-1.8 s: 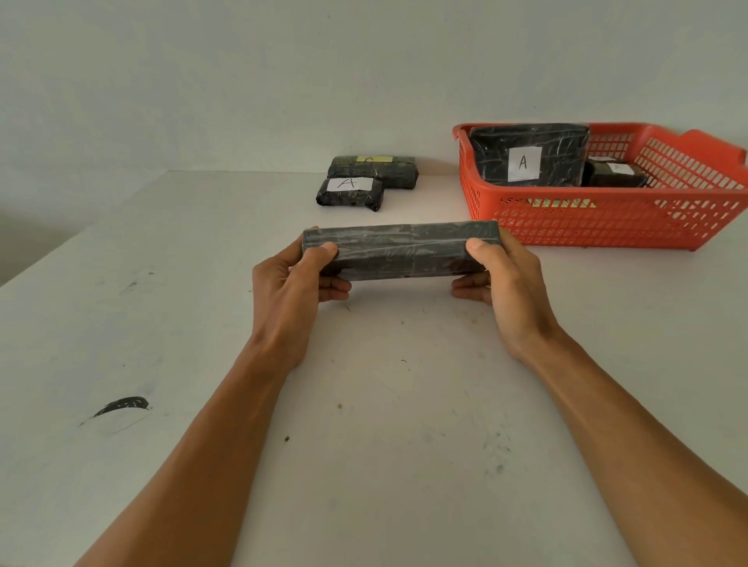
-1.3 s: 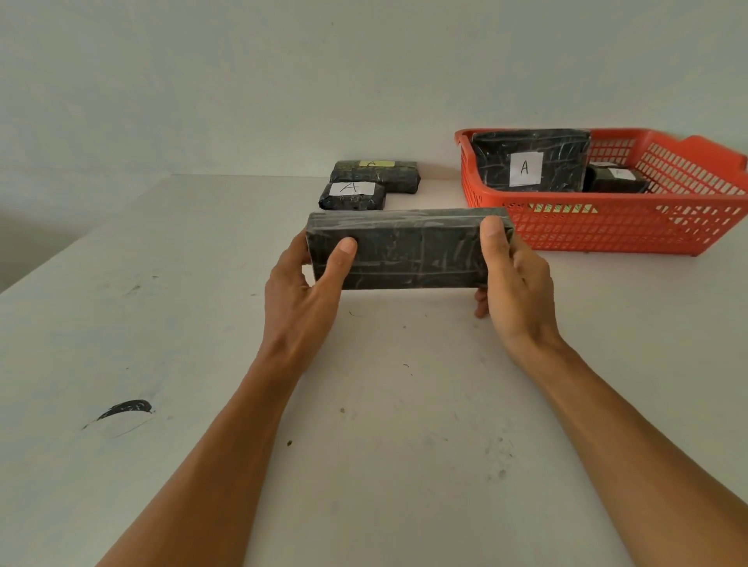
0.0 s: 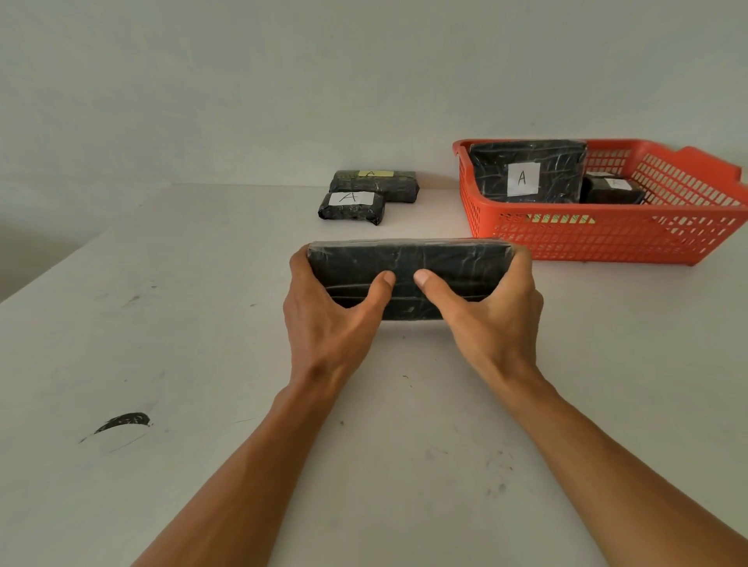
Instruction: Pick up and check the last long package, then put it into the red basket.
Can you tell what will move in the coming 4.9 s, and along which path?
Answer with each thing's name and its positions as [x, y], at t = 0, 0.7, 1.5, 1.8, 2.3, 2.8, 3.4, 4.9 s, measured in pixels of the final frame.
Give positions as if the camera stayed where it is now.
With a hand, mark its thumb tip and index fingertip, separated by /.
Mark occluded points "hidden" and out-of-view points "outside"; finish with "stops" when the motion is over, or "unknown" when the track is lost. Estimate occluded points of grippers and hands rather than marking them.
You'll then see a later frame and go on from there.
long black wrapped package with white A label: [409, 278] [408, 279] [406, 272] [408, 272] [400, 268] [409, 234] [414, 259] [416, 236]
left hand: [387, 271]/[333, 249] [392, 286]/[334, 251] [343, 291]/[354, 256] [366, 295]/[347, 250] [357, 294]/[338, 250] [371, 279]/[315, 221] [377, 272]/[317, 226] [351, 254]/[325, 229]
right hand: [421, 269]/[478, 251] [422, 287]/[474, 252] [455, 297]/[460, 261] [444, 297]/[459, 258] [458, 292]/[456, 250] [474, 256]/[492, 208] [440, 272]/[466, 239] [476, 220]/[463, 214]

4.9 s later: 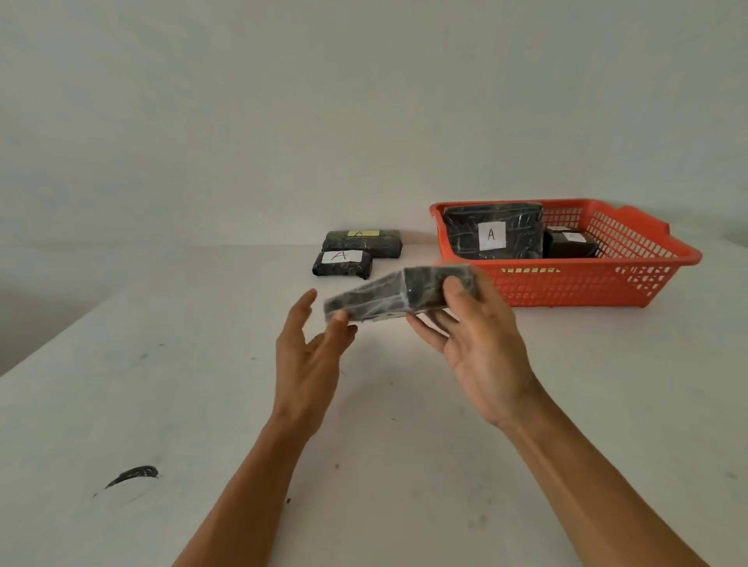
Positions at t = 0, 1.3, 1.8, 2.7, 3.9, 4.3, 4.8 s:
long black wrapped package with white A label: [397, 293] [374, 308] [410, 313] [405, 317] [393, 318] [398, 327] [394, 317]
left hand: [342, 310]/[319, 288] [360, 315]/[367, 299] [325, 319]/[348, 303] [336, 322]/[346, 314] [359, 322]/[332, 312] [357, 313]/[326, 298] [341, 310]/[318, 299]
right hand: [442, 282]/[434, 275] [424, 308]/[415, 277] [458, 299]/[461, 297] [467, 303]/[458, 296] [460, 304]/[452, 299] [476, 287]/[454, 321] [439, 311]/[449, 295]

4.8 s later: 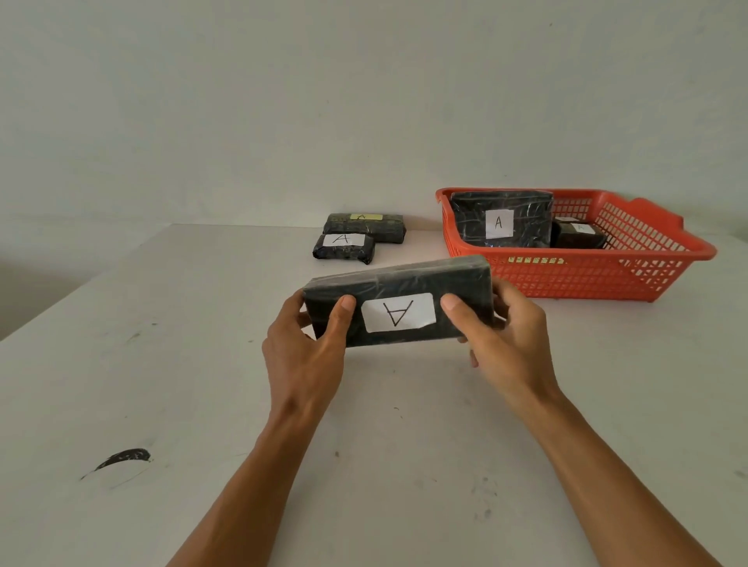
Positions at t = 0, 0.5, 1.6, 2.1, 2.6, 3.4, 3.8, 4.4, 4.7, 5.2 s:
long black wrapped package with white A label: [400, 303] [421, 303] [406, 306] [405, 304] [382, 282] [404, 310] [398, 318] [441, 310] [504, 263] [568, 157]
left hand: [344, 293]/[319, 282] [384, 297]/[373, 254] [379, 318]/[381, 291] [386, 315]/[381, 286] [331, 290]/[349, 283] [341, 290]/[344, 291] [364, 309]/[343, 302] [388, 304]/[371, 289] [427, 253]/[426, 245] [516, 139]/[509, 147]
right hand: [447, 298]/[457, 282] [423, 322]/[439, 276] [427, 314]/[416, 279] [437, 307]/[420, 274] [445, 288]/[438, 262] [471, 280]/[461, 302] [425, 308]/[453, 300] [513, 297]/[511, 295] [526, 296]/[581, 227] [599, 212]/[593, 115]

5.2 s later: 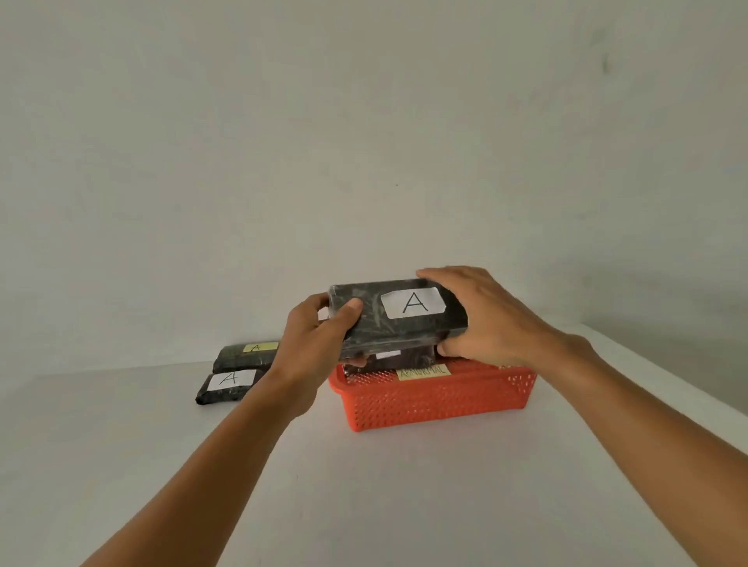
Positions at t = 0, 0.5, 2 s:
long black wrapped package with white A label: [397, 316] [404, 368] [401, 366]
left hand: [354, 301]/[356, 303] [363, 344]/[352, 328] [380, 397]/[374, 365]
right hand: [439, 352]/[421, 270] [448, 371]/[419, 342] [423, 397]/[422, 381]

